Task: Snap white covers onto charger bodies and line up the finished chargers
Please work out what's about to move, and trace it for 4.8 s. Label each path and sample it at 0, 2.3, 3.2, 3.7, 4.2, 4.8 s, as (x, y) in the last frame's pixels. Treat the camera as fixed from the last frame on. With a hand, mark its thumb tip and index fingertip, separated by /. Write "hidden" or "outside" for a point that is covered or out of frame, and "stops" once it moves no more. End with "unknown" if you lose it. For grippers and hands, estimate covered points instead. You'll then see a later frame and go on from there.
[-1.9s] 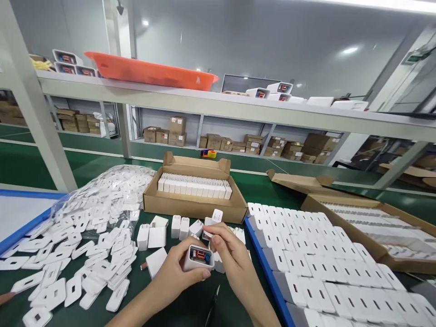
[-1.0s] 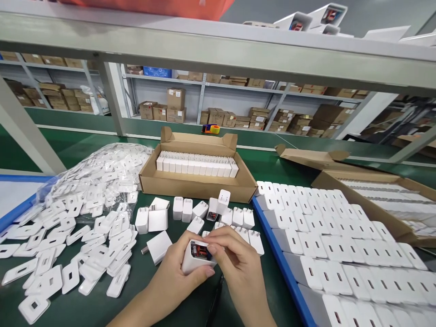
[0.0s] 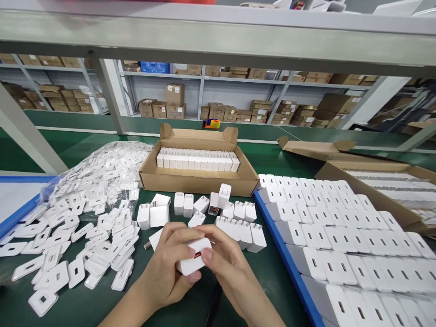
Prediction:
white charger body: (193, 257) outside hidden hidden hidden hidden
white charger body: (222, 225) (222, 225) (193, 246) (137, 226) (121, 208) (175, 245)
white slotted charger cover: (196, 254) outside hidden hidden hidden hidden
white slotted charger cover: hidden hidden hidden hidden (156, 263) (216, 237)
left hand: (200, 276)/(202, 256) (214, 278)/(214, 280) (197, 252)/(201, 227) (161, 226)/(154, 216) (146, 203)/(138, 196) (193, 246)/(190, 233)
right hand: (200, 244)/(190, 233) outside (202, 236)/(200, 223) (154, 220)/(140, 246) (152, 289)/(147, 277) (222, 233)/(215, 228)

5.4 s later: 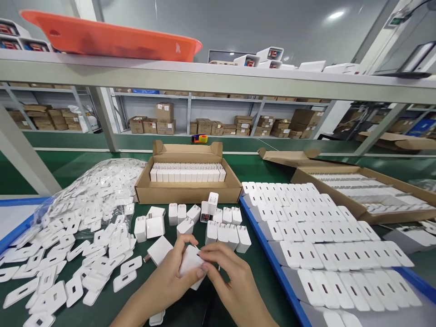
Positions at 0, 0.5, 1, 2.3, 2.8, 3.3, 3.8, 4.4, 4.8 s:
white charger body: (192, 265) (194, 272) (205, 272) outside outside outside stops
white charger body: (185, 227) (185, 227) (185, 227) (185, 227) (185, 227) (185, 227) (184, 230) (169, 233) (189, 257)
white slotted charger cover: (197, 252) (195, 260) (206, 271) outside outside outside stops
white slotted charger cover: (190, 258) (190, 258) (190, 258) (190, 258) (190, 258) (190, 258) (190, 258) (184, 257) (197, 239)
left hand: (203, 263)/(197, 249) (196, 262)/(195, 254) (203, 256)/(204, 269) unknown
right hand: (206, 259)/(196, 258) (200, 282)/(196, 261) (211, 292)/(204, 276) outside outside (229, 308)/(215, 288) (186, 233)/(180, 227) (199, 260)/(181, 254) (204, 237)/(197, 236)

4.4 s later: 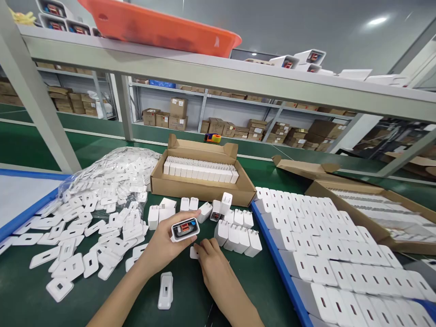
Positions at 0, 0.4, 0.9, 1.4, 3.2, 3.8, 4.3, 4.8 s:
white charger body: (185, 228) (203, 254) (203, 257) (206, 261) outside outside outside outside
white slotted charger cover: (194, 253) (218, 237) (214, 254) (217, 249) hidden outside outside outside
left hand: (197, 233)/(200, 215) (218, 266)/(206, 256) (222, 273)/(214, 260) (221, 276)/(212, 252) unknown
right hand: (209, 258)/(191, 249) (225, 237)/(217, 235) (221, 242)/(212, 245) (223, 253)/(213, 247) outside outside outside outside

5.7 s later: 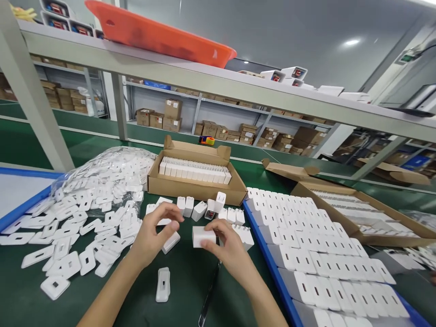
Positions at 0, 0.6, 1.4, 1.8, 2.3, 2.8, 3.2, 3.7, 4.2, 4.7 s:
white charger body: (203, 237) (177, 224) (202, 253) (201, 256) (203, 255) (200, 251) (202, 251) (205, 257) (205, 265) (360, 324)
white slotted charger cover: (163, 284) (165, 277) (210, 241) (208, 244) (208, 243) (203, 243) (200, 243) (206, 255) (208, 262) (356, 313)
left hand: (181, 219)/(183, 214) (190, 225)/(188, 214) (215, 263)/(204, 256) (213, 264)/(203, 258) (214, 262)/(205, 255) (216, 258)/(205, 252) (206, 239)/(204, 249) (204, 242)/(207, 251) (204, 239)/(204, 249) (207, 248)/(199, 239)
right hand: (204, 237)/(203, 231) (171, 282)/(167, 272) (214, 244)/(205, 242) (216, 246)/(208, 245) (217, 247)/(207, 245) (212, 247)/(201, 244) (210, 265)/(202, 239) (210, 247)/(201, 246) (209, 273)/(202, 266) outside

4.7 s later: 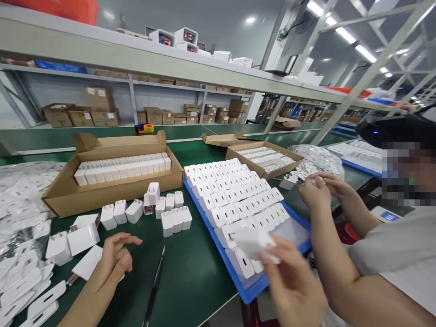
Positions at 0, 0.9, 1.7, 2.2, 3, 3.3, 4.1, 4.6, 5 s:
white charger body: (253, 243) (277, 246) (278, 243) (281, 246) stops
white charger body: (168, 224) (168, 224) (168, 224) (152, 225) (101, 227) (118, 239) (133, 252) stops
white slotted charger cover: (251, 236) (278, 245) (279, 242) (282, 245) stops
white slotted charger cover: hidden hidden (111, 276) (111, 276) (107, 281) (145, 219) (128, 234) (124, 236) (119, 243)
left hand: (128, 248)/(129, 239) (135, 256)/(134, 257) (112, 240)/(115, 242) (99, 233)/(106, 233) (99, 232)/(101, 219) (112, 244)/(120, 236) (129, 254)/(135, 249) (125, 253)/(133, 248) (125, 254)/(130, 238)
right hand: (262, 256)/(262, 254) (285, 256)/(276, 250) (271, 266)/(259, 254) (149, 228)/(148, 217) (118, 280)/(105, 281) (146, 220)/(142, 221) (141, 232)/(128, 236) (141, 234)/(126, 240) (137, 240)/(115, 246)

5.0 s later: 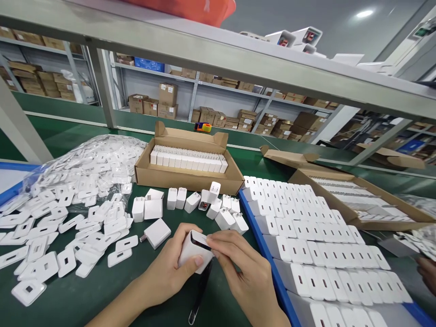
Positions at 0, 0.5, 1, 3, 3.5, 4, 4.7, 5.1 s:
white charger body: (196, 252) (197, 258) (197, 261) outside outside outside hidden hidden
white charger body: (225, 220) (225, 220) (225, 220) (225, 220) (225, 220) (225, 220) (220, 223) (189, 227)
white slotted charger cover: (201, 240) (205, 246) (205, 246) outside outside outside hidden hidden
left hand: (203, 253)/(201, 237) (204, 259)/(202, 236) (202, 257)/(200, 249) unknown
right hand: (218, 246)/(203, 243) (218, 252)/(206, 252) (203, 266)/(204, 254) outside outside outside (227, 222)/(221, 212) (190, 202)/(179, 202)

